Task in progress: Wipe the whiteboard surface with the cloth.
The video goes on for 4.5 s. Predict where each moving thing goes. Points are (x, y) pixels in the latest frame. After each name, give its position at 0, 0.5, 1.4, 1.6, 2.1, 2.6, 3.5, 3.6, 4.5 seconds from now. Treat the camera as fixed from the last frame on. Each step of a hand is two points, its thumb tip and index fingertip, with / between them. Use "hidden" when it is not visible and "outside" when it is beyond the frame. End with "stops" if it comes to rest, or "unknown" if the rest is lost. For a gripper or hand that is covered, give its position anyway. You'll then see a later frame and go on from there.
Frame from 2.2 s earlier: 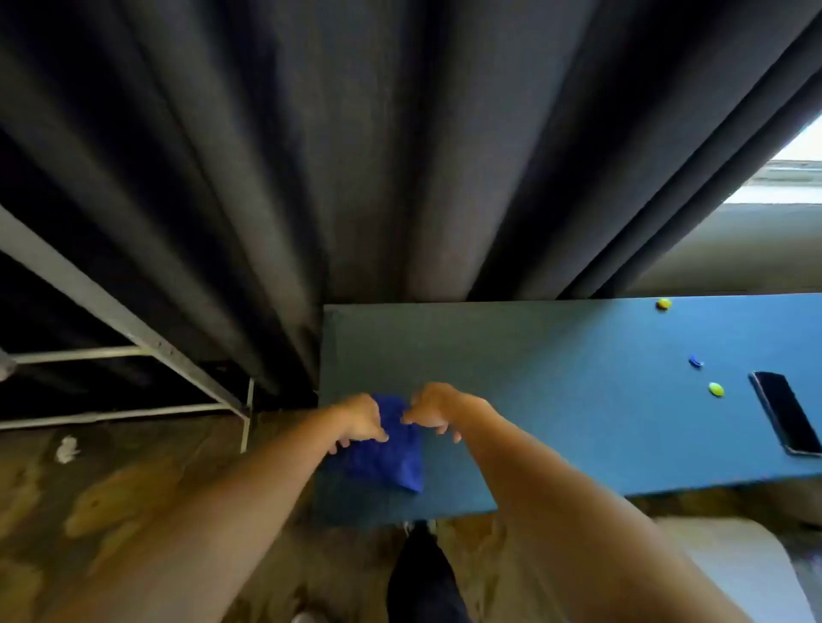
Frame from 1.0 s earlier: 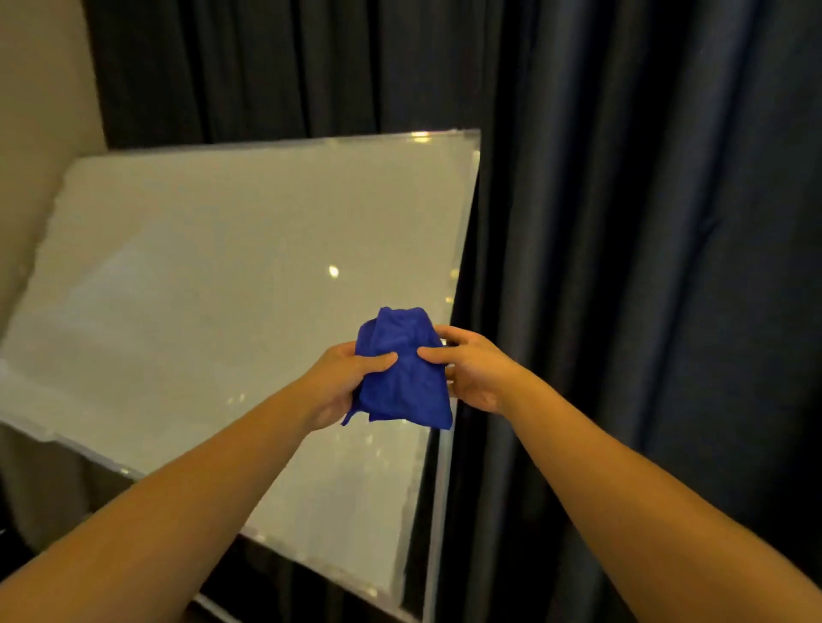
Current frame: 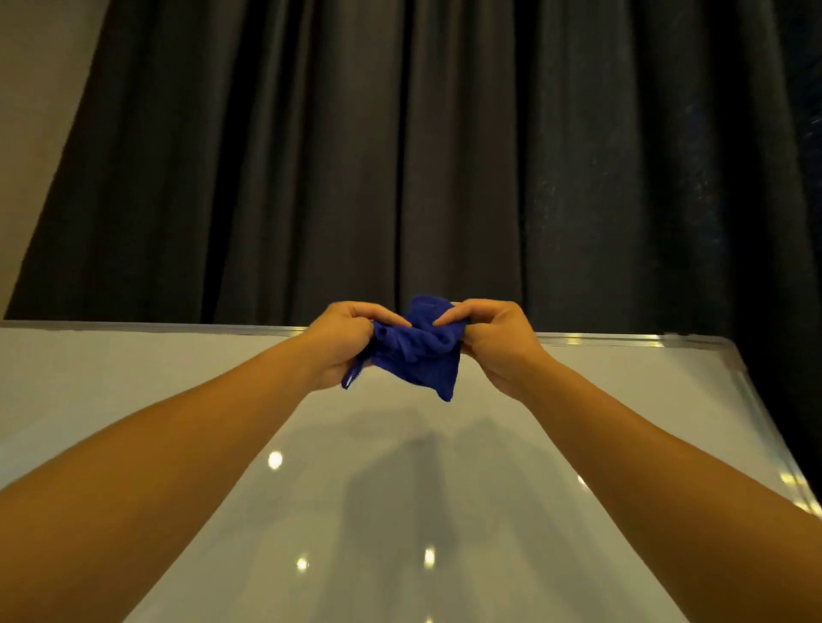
blue cloth: (417, 347) (366, 316) (420, 324) (378, 323) (370, 326) (380, 326) (570, 333) (599, 329) (731, 389)
left hand: (368, 346)/(409, 331) (332, 314)/(351, 315) (349, 361)/(336, 307) (346, 361)/(333, 308) (344, 365)/(330, 308) (377, 374)/(355, 316) (553, 391)/(500, 326) (573, 395)/(518, 328) (695, 438)/(633, 348)
right hand: (459, 346)/(437, 328) (365, 332)/(370, 309) (394, 350)/(425, 313) (339, 349)/(370, 310) (336, 359)/(363, 318) (351, 358)/(379, 319) (534, 375)/(562, 332) (568, 364)/(599, 323) (712, 390)/(752, 359)

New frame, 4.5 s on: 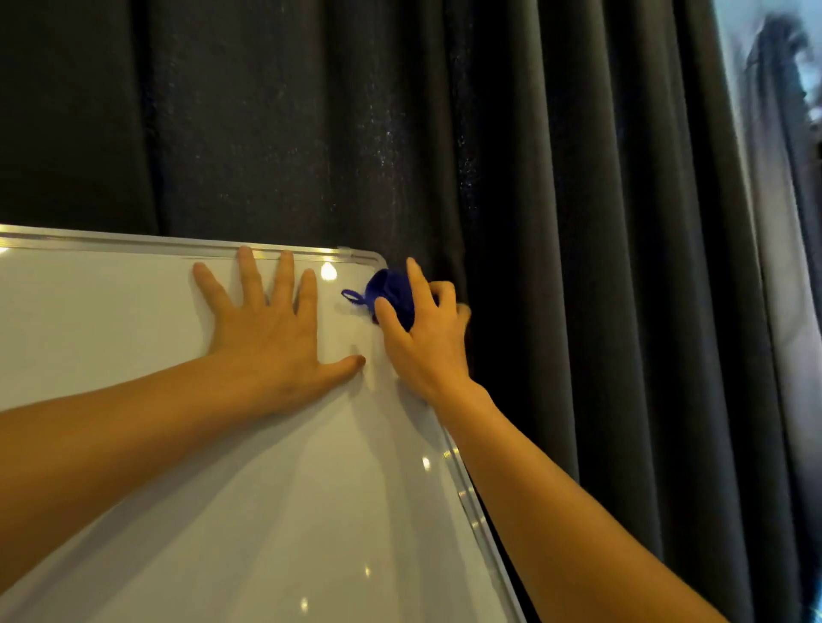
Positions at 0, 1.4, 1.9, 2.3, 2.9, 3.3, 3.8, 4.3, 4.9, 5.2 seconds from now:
blue cloth: (393, 297) outside outside outside outside outside outside hidden hidden hidden
left hand: (365, 351)/(307, 259) (431, 593)/(432, 453) outside/(477, 524) outside outside outside outside outside unknown
right hand: (379, 298)/(408, 268) outside outside outside outside outside outside outside unknown

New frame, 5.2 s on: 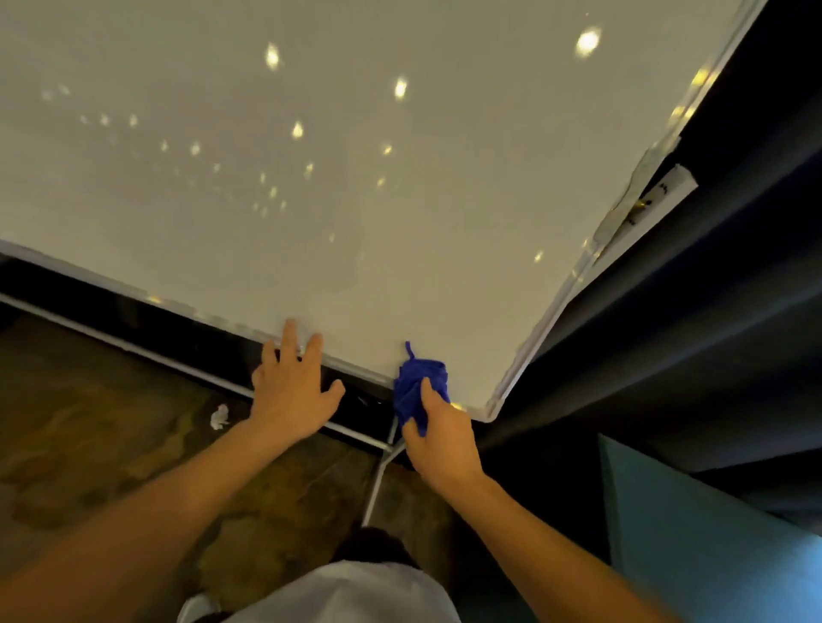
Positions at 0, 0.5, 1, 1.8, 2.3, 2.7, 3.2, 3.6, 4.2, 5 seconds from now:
blue cloth: (419, 389) (432, 377) (389, 377) (337, 366) (369, 377) (339, 375) (272, 352) (169, 310) outside outside
left hand: (341, 379)/(315, 335) (406, 380)/(426, 369) (388, 410)/(409, 413) (435, 332)/(396, 396) (429, 325)/(391, 384) (391, 321)/(352, 380) (337, 314)/(298, 338) (238, 271)/(220, 297) (39, 253)/(36, 241) outside
right hand: (409, 415)/(424, 376) (459, 416)/(428, 396) (400, 391)/(368, 404) (373, 374)/(335, 389) (416, 380)/(370, 397) (380, 383)/(338, 394) (296, 347)/(280, 365) (199, 305)/(186, 324) outside outside

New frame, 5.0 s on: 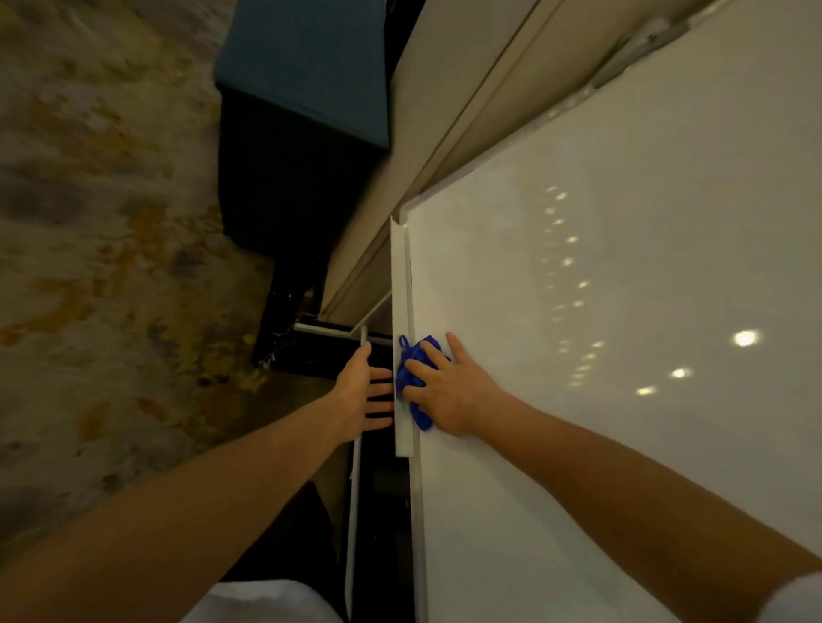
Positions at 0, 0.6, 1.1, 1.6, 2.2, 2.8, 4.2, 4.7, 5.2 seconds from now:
blue cloth: (419, 376) (410, 215) (562, 103) (553, 118) outside outside outside hidden hidden
left hand: (373, 344)/(396, 373) (393, 192)/(405, 214) (475, 175)/(463, 172) (515, 162)/(541, 119) (664, 58)/outside outside outside unknown
right hand: (426, 412)/(400, 380) (403, 237)/(390, 212) (532, 130)/(547, 103) (525, 151)/(553, 108) (659, 39)/(686, 6) outside outside unknown

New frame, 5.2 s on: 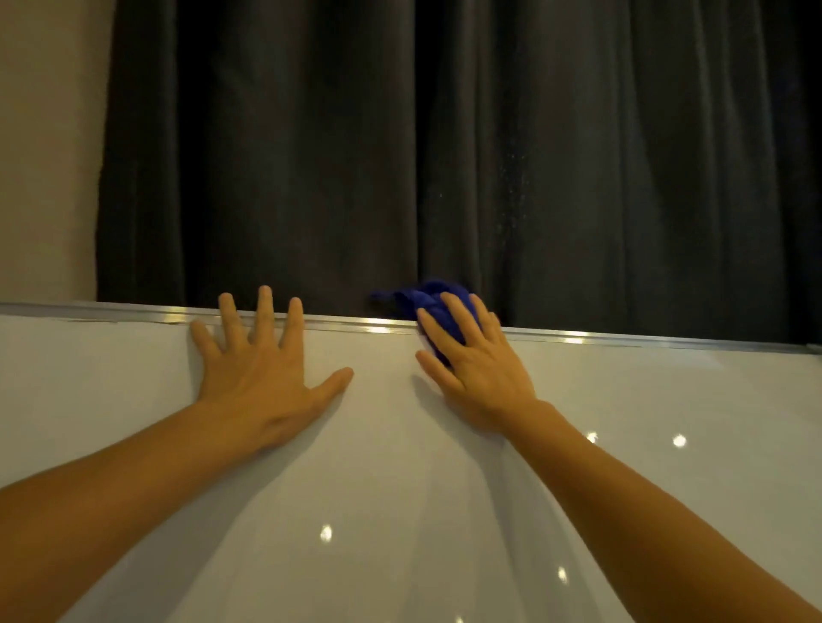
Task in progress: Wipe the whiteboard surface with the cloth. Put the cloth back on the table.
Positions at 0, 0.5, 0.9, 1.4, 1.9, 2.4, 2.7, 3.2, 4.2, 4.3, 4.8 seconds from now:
blue cloth: (439, 312) (523, 318) (575, 328) (702, 340) (786, 345) outside outside outside hidden hidden hidden
left hand: (346, 366)/(291, 294) (471, 386)/(413, 309) (518, 389)/(455, 311) (686, 414)/(614, 339) (769, 402)/(689, 340) outside/(757, 366) outside/(768, 394) outside unknown
right hand: (423, 350)/(427, 306) (515, 341)/(521, 304) (556, 354)/(571, 313) (692, 363)/(697, 334) (787, 368)/(781, 341) outside outside outside unknown

